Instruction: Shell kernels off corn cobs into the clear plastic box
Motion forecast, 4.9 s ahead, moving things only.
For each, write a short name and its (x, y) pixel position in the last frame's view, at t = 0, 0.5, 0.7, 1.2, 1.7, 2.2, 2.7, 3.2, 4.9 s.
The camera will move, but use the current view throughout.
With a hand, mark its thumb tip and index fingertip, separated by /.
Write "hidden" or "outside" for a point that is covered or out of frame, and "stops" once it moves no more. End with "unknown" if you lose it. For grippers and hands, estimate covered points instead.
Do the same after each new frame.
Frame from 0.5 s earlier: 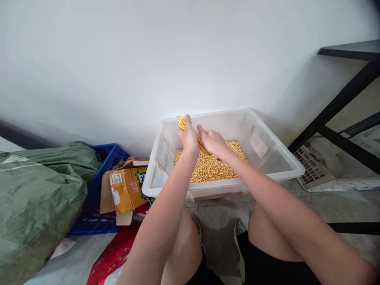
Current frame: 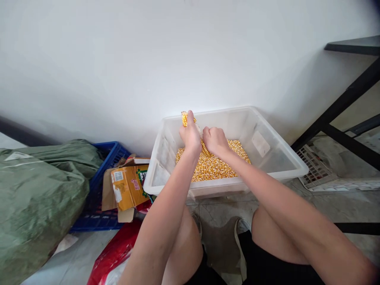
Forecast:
corn cob: (195, 135) (190, 136) (190, 136) (194, 137) (195, 134) (196, 133) (201, 136) (211, 139) (191, 140)
left hand: (189, 110)/(194, 124) (177, 115)/(183, 125) (179, 116)/(185, 125) (185, 114)/(190, 124) (189, 113)/(193, 125) (190, 113)/(195, 125) unknown
right hand: (206, 127)/(203, 140) (205, 127)/(205, 140) (198, 132)/(204, 148) (201, 130)/(202, 145) (198, 124)/(202, 147) (200, 124)/(207, 144) (204, 125)/(204, 141) (211, 114)/(207, 132) unknown

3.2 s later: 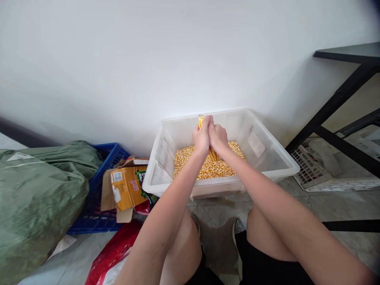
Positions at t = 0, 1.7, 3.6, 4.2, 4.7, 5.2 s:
corn cob: (208, 139) (189, 140) (185, 135) (193, 134) (182, 134) (188, 135)
left hand: (210, 116)/(210, 126) (187, 124)/(185, 127) (180, 113)/(183, 120) (194, 116)/(192, 121) (182, 115)/(182, 120) (190, 115)/(189, 121)

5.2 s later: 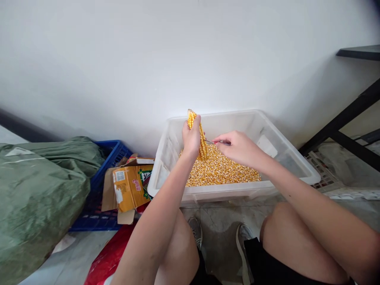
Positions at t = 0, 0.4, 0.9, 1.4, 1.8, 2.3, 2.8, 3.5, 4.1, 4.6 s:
corn cob: (198, 135) (197, 134) (198, 137) (197, 134) (197, 132) (204, 138) (206, 133) hidden hidden (207, 138)
small red-handled metal pick: (220, 142) (220, 139) (220, 136) (217, 138) (218, 136) (219, 133) (226, 147) (232, 163) stops
right hand: (218, 146)/(213, 149) (211, 154)/(210, 156) (220, 140)/(215, 144) (221, 145)/(219, 150) (210, 148)/(206, 149) (220, 138)/(215, 141) unknown

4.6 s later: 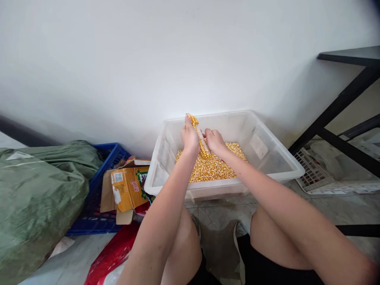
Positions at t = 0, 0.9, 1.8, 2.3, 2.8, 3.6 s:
corn cob: (199, 138) (196, 144) (202, 147) (203, 151) (199, 149) (198, 150)
small red-handled metal pick: (225, 161) (225, 161) (225, 161) (225, 161) (221, 155) (210, 136)
left hand: (185, 113)/(197, 123) (190, 114)/(202, 127) (199, 119)/(206, 130) (199, 122)/(206, 133) (190, 118)/(197, 130) (194, 119)/(201, 131)
right hand: (205, 130)/(203, 142) (226, 156)/(227, 156) (199, 108)/(193, 127) (200, 117)/(198, 132) unknown

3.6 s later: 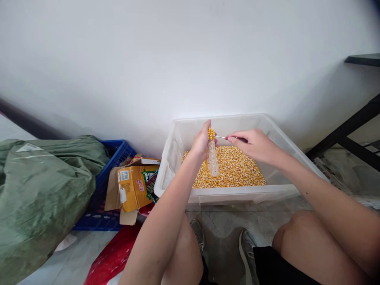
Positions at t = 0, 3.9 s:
left hand: (210, 119)/(216, 133) (203, 121)/(208, 132)
right hand: (229, 139)/(231, 148) (216, 142)/(217, 147)

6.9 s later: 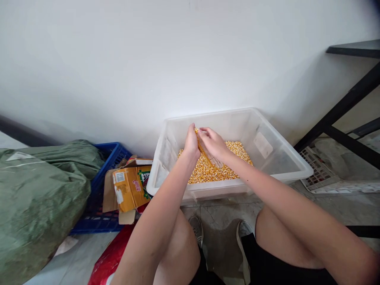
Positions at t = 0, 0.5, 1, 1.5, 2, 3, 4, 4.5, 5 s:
left hand: (195, 123)/(200, 131) (194, 117)/(200, 129) (196, 115)/(202, 130) (197, 114)/(203, 129) (196, 116)/(203, 130) (205, 119)/(206, 129) (199, 119)/(204, 129) unknown
right hand: (200, 132)/(197, 132) (212, 129)/(208, 132) (221, 124)/(216, 131) (223, 124)/(225, 128) (211, 126)/(207, 132) (202, 127)/(199, 134) stops

